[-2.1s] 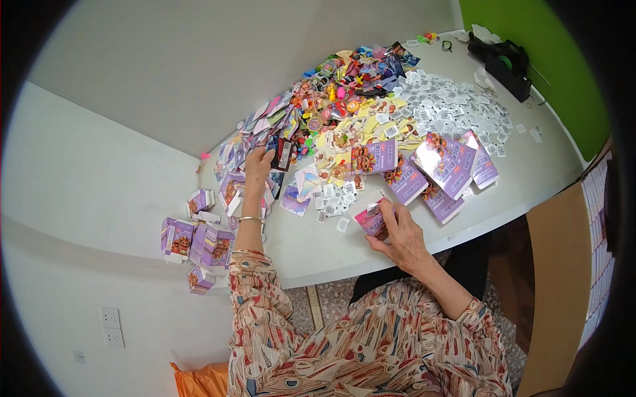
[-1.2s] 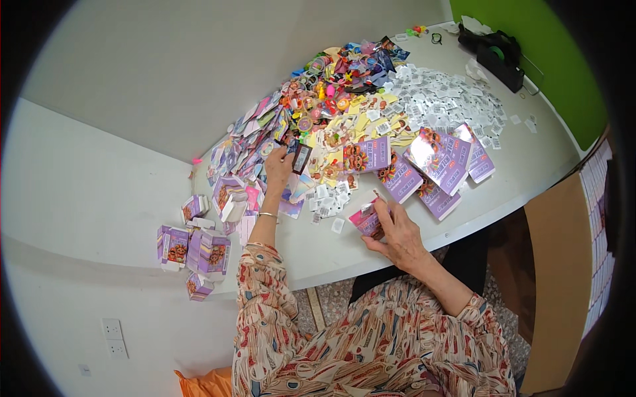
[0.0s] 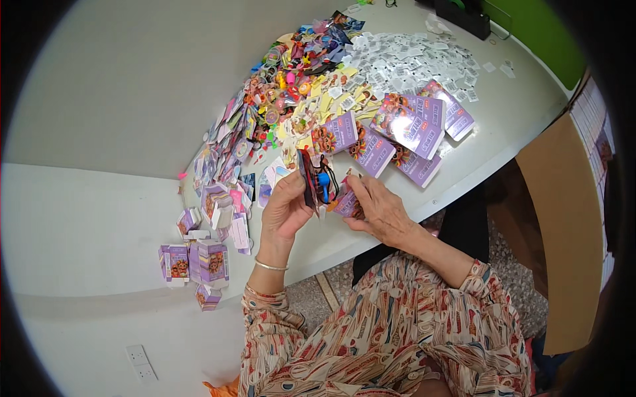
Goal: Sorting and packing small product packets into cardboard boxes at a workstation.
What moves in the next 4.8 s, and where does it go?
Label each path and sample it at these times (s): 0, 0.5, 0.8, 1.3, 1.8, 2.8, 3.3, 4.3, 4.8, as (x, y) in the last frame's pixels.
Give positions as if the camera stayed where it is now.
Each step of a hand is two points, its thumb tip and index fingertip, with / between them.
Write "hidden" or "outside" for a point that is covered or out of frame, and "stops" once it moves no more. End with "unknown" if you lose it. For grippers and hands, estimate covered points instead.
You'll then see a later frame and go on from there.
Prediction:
purple cartoon-printed box: (348, 201) (354, 205) (354, 207) (346, 199) (348, 200) (351, 202) (351, 203) (358, 204) (362, 204)
dark blue and red foil packet: (309, 182) (337, 189) (339, 197) (277, 163) (284, 162) stops
small packet with blue toy: (325, 185) (330, 188) (333, 189) (338, 192) hidden hidden hidden hidden hidden
left hand: (298, 182)/(309, 163) (321, 189)/(325, 180) (326, 198)/(324, 189) (264, 170)/(268, 157) (344, 211)/(345, 194) (329, 208)/(339, 190) (349, 201)/(352, 183) (337, 208)/(332, 197) (351, 201)/(345, 198)
right hand: (351, 221)/(352, 176) (352, 223)/(352, 175) (352, 221)/(352, 173) (351, 221)/(352, 174) (354, 222)/(355, 175) (358, 223)/(359, 183) (359, 225)/(355, 185) (357, 224)/(367, 176) (361, 225)/(370, 180)

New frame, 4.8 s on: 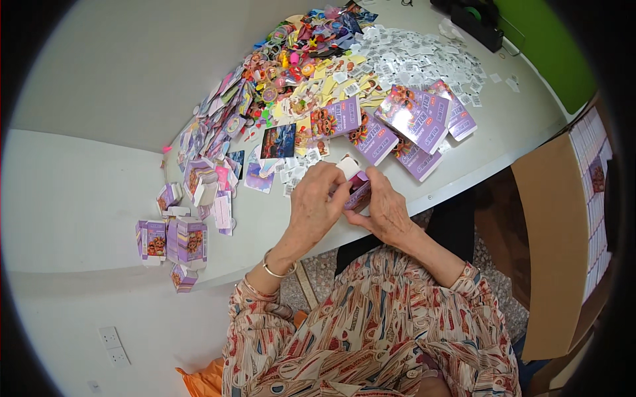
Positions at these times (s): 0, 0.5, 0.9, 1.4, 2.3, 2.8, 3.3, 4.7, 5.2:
left hand: (346, 187)/(340, 183) (348, 193)/(350, 188) (345, 201)/(346, 196) (354, 208)/(352, 205) (352, 194)/(347, 196) (346, 190)/(343, 180) (335, 195)/(335, 181) (332, 185)/(334, 170) (336, 185)/(338, 178)
right hand: (352, 214)/(367, 167) (352, 216)/(367, 173) (352, 217)/(367, 174) (353, 220)/(367, 178) (353, 219)/(366, 175) (350, 215)/(359, 172) (351, 212)/(358, 170) (341, 203)/(354, 161) (343, 209)/(356, 167)

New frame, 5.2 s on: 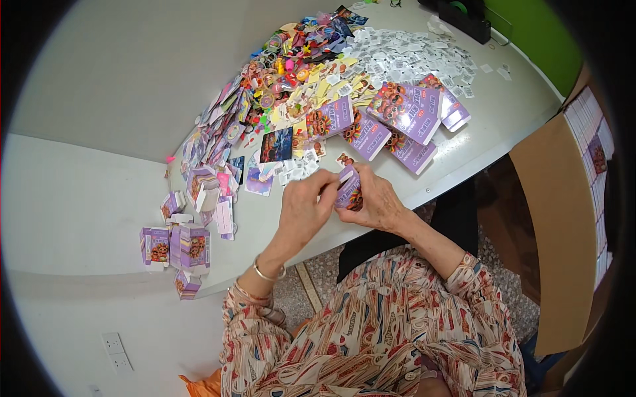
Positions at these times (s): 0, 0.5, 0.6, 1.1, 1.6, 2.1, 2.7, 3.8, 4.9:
purple cartoon-printed box: (349, 190) (353, 189) (351, 187) (348, 185) (339, 185) (348, 181) (355, 192) (377, 191) (484, 104)
purple cartoon-printed box: (404, 105) (404, 105) (404, 105) (404, 105) (404, 105) (404, 105) (404, 105) (404, 105) (396, 78)
left hand: (332, 182)/(334, 176) (338, 200)/(347, 178) (337, 198)/(342, 177) (329, 195)/(329, 183) (311, 186)/(317, 181) (320, 192)/(326, 186) (338, 205)/(334, 184) (368, 203)/(359, 175) (369, 191)/(361, 173)
right hand: (342, 208)/(353, 165) (342, 208)/(356, 165) (341, 206)/(356, 164) (339, 205)/(355, 161) (383, 165)/(365, 157) (346, 229)/(357, 163) (352, 213)/(366, 167) (369, 206)/(391, 168) (408, 110)/(418, 82)

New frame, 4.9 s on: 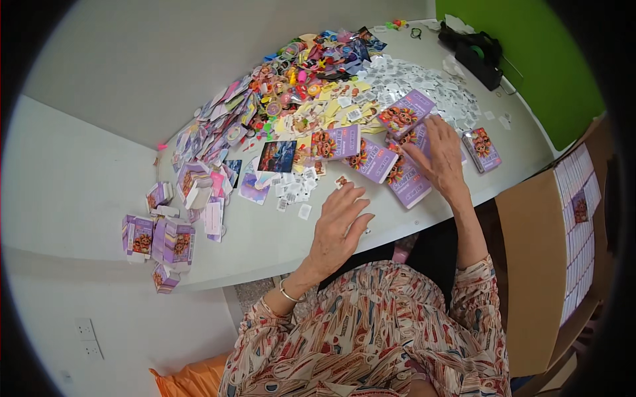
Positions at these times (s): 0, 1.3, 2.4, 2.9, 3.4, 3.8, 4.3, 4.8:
purple cartoon-printed box: (336, 142) (377, 213) (385, 227) (374, 226) stops
small silver-white sachet: (304, 211) (304, 211) (304, 211) (318, 205) (351, 208) (352, 208) (357, 207) hidden
left hand: (364, 217)/(359, 199) (291, 208)/(281, 199) (318, 221)/(302, 208) (315, 210)/(313, 206) (340, 192)/(341, 185) (343, 197)/(342, 185) (342, 197)/(340, 187) (356, 214)/(358, 204)
right hand: (411, 144)/(425, 120) (366, 239)/(393, 188) (381, 255)/(401, 204) (383, 254)/(390, 208) (378, 253)/(386, 207) (378, 252)/(390, 212) (383, 246)/(398, 220) (379, 250)/(389, 215)

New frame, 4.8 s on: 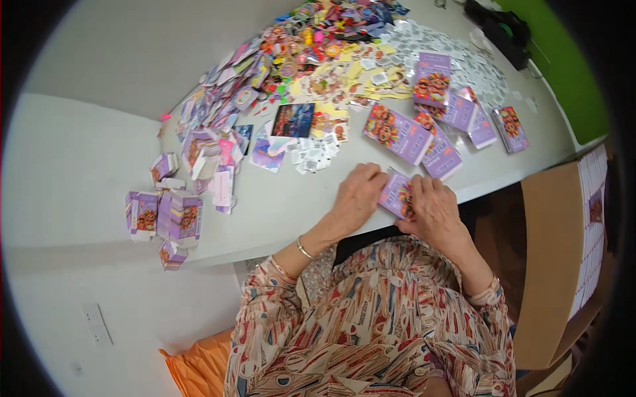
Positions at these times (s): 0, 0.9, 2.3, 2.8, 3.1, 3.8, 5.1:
purple cartoon-printed box: (399, 196) (383, 191) (376, 185) (376, 180) (376, 178) (378, 181) (380, 181)
purple picture card: (266, 155) (268, 154) (271, 154) (340, 156) (354, 155) (373, 170) hidden
left hand: (381, 186)/(383, 175) (266, 158)/(249, 155) (276, 150)/(250, 140) (317, 148)/(312, 139) (336, 147)/(334, 138) (362, 169)/(360, 155) (318, 123)/(321, 115)
right hand: (403, 225)/(416, 189) (381, 216)/(397, 170) (375, 210)/(393, 170) (375, 206)/(393, 165) (374, 203)/(395, 162) stops

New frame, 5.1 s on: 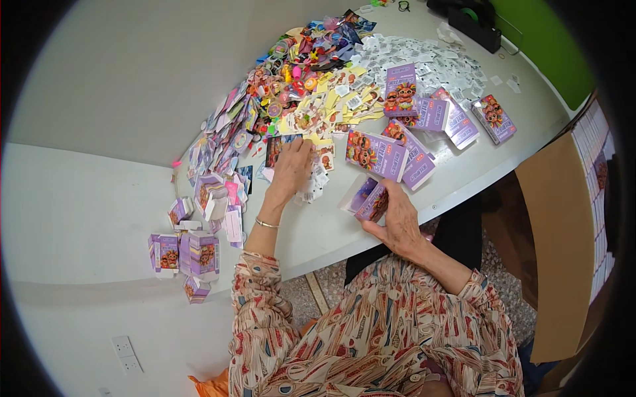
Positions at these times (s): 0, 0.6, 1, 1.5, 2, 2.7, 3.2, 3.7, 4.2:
yellow cartoon sticker sheet: (310, 146) (310, 151) (341, 167) (350, 169) (351, 166) hidden hidden hidden hidden
left hand: (308, 154)/(310, 147) (302, 146)/(304, 141) (333, 181)/(334, 171) (335, 189)/(341, 179) (342, 167)/(340, 161) (338, 197)/(336, 187) (360, 204)/(359, 180) (355, 195)/(355, 182) (352, 204)/(355, 190)
right hand: (367, 220)/(384, 182) (364, 219)/(384, 179) (362, 214)/(381, 172) (363, 215)/(381, 173) (363, 215)/(380, 174) (365, 219)/(381, 167) (367, 216)/(375, 170) (368, 221)/(378, 172) (373, 231)/(379, 183)

